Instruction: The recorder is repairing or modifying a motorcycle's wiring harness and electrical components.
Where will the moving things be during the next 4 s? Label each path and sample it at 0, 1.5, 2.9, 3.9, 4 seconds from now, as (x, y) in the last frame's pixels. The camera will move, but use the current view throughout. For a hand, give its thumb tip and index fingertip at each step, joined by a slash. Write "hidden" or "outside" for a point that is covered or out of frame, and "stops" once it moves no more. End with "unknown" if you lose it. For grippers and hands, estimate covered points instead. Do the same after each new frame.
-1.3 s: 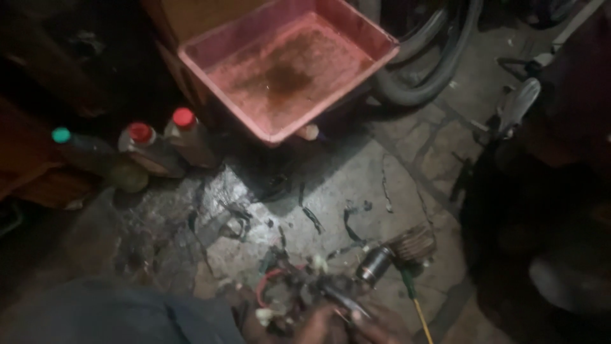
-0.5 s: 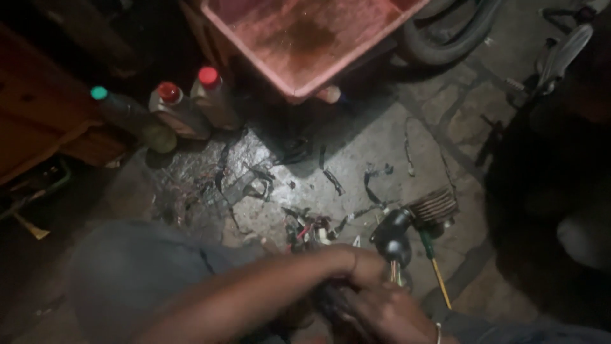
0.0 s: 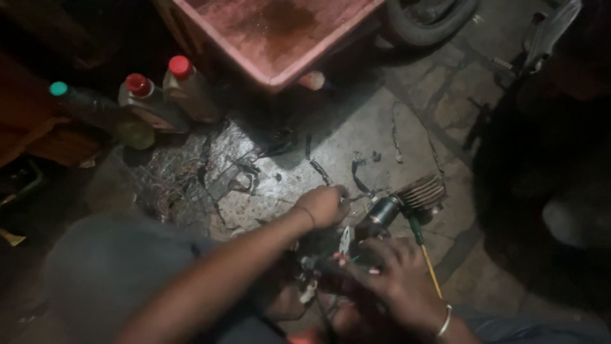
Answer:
multicolored wiring harness: (323, 268) (354, 204) (342, 194) (374, 190) (379, 183)
left hand: (349, 211)/(346, 202) (344, 193)/(336, 188) (336, 214)/(337, 194) (408, 181)/(407, 184) (411, 180)/(410, 185)
right hand: (367, 286)/(340, 264) (359, 245)/(355, 234) (438, 221)/(432, 203) (423, 228)/(404, 190) (421, 225)/(410, 196)

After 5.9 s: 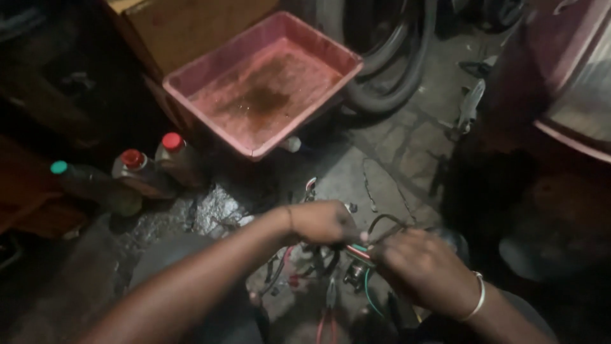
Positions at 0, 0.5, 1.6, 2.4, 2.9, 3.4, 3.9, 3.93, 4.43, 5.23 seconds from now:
multicolored wiring harness: (332, 248) (313, 237) (343, 228) (329, 232) (354, 235) (359, 265) (344, 279) (344, 279) (282, 242) (322, 253)
long strip of black electrical tape: (382, 222) hidden hidden (358, 186) (339, 196) stops
left hand: (366, 235)/(346, 244) (361, 259)/(352, 242) (340, 221)/(339, 226) (378, 204)/(374, 194) (414, 270)/(431, 249) (402, 322)/(414, 317) (319, 323)/(330, 334) (319, 310)/(329, 326) (277, 244)/(281, 250) (309, 257)/(317, 268)
right hand: (386, 271)/(386, 263) (377, 248)/(380, 234) (405, 277)/(398, 261) (360, 311)/(363, 300) (363, 311)/(364, 295) (365, 288)/(366, 285) (346, 290)/(350, 298) (346, 291)/(349, 300) (356, 326)/(350, 320) (323, 273)/(339, 241)

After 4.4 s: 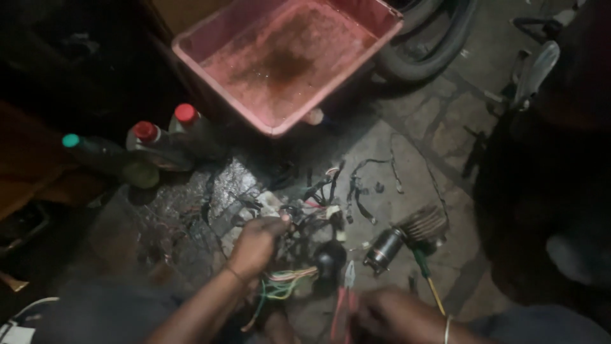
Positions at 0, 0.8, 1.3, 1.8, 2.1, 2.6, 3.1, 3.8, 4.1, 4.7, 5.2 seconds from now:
multicolored wiring harness: (294, 225) (337, 241) (333, 242) (285, 209) (331, 233) (344, 269) (360, 254) (387, 273) (414, 237) (465, 218) (422, 245)
left hand: (289, 227)/(292, 232) (322, 245)/(330, 257) (321, 236)/(324, 249) (292, 219)/(289, 218) (328, 263)/(326, 241) (317, 285)/(324, 261) (363, 292)/(353, 266) (314, 300)/(320, 290) (277, 286)/(280, 256) (270, 259)/(273, 244) (359, 303)/(347, 250)
right hand: (369, 317)/(363, 309) (337, 263)/(358, 229) (343, 268)/(349, 255) (408, 313)/(419, 306) (440, 247)/(465, 206) (355, 278)/(353, 257) (381, 261)/(373, 242) (398, 274)/(394, 256) (429, 257)/(432, 226) (471, 226)/(486, 205) (417, 259)/(426, 223)

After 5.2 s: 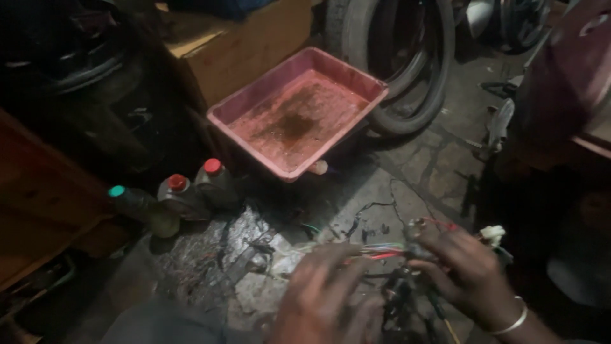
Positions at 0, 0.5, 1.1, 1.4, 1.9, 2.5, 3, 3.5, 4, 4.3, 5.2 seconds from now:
multicolored wiring harness: (412, 252) (389, 261) (396, 244) (367, 253) (354, 271) (366, 259) (359, 248) (367, 284) (364, 269) (367, 271) (357, 277)
left hand: (367, 295)/(352, 252) (370, 264)/(374, 260) (381, 248)/(381, 240) (362, 246)/(355, 262) (346, 269)/(336, 274) (355, 299)/(357, 275) (352, 262)/(347, 249) (359, 263)/(365, 252) (333, 254)/(340, 245) (333, 263)/(338, 258) (327, 269)/(331, 264)
right hand: (411, 265)/(413, 234) (414, 267)/(410, 250) (418, 265)/(414, 249) (387, 278)/(382, 263) (371, 293)/(366, 279) (370, 262)/(384, 250) (365, 263)/(366, 238) (379, 302)/(367, 280) (376, 263)/(369, 267) (394, 257)/(386, 258) (364, 278)/(352, 268)

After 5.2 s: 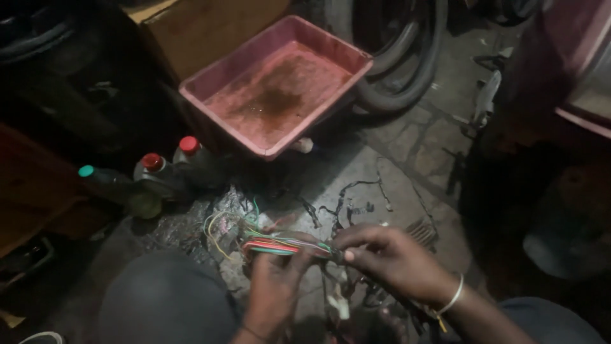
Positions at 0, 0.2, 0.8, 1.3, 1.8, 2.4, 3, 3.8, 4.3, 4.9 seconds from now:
multicolored wiring harness: (338, 255) (332, 256) (335, 255) (320, 255) (328, 260) (331, 260) (334, 260) (364, 286) (375, 274) (358, 271)
left hand: (307, 247)/(312, 242) (314, 252)/(315, 246) (314, 254)/(318, 247) (289, 243)/(300, 246) (302, 252)/(308, 246) (296, 245)/(302, 242) (293, 245)/(305, 249) (346, 307)/(353, 278) (347, 291)/(352, 265) (343, 283)/(351, 272)
right hand: (345, 256)/(333, 246) (340, 257)/(330, 251) (342, 245)/(337, 252) (356, 261)/(347, 250) (331, 255)/(325, 257) (352, 279)/(344, 269) (397, 265)/(382, 247) (444, 329)/(429, 304) unknown

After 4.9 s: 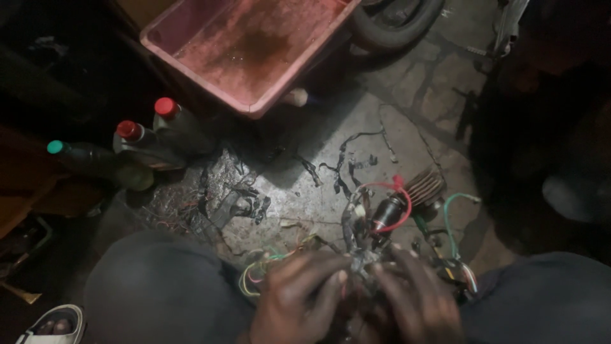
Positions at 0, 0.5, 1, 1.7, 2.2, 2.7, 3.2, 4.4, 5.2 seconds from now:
multicolored wiring harness: (361, 260) (336, 281) (342, 292) (350, 252) (343, 275) (348, 301) (336, 296) (349, 269) (345, 298)
left hand: (343, 278)/(352, 264) (315, 283)/(311, 267) (336, 316)/(331, 300) (309, 297)/(314, 271) (358, 300)/(335, 256) (333, 332)/(336, 317) (316, 319)/(328, 316) outside outside
right hand: (374, 297)/(385, 270) (343, 312)/(331, 251) (340, 309)/(336, 281) (366, 281)/(364, 256) (358, 293)/(366, 271) (364, 328)/(365, 311) (354, 312)/(352, 293) (351, 280)/(361, 273) outside/(318, 330)

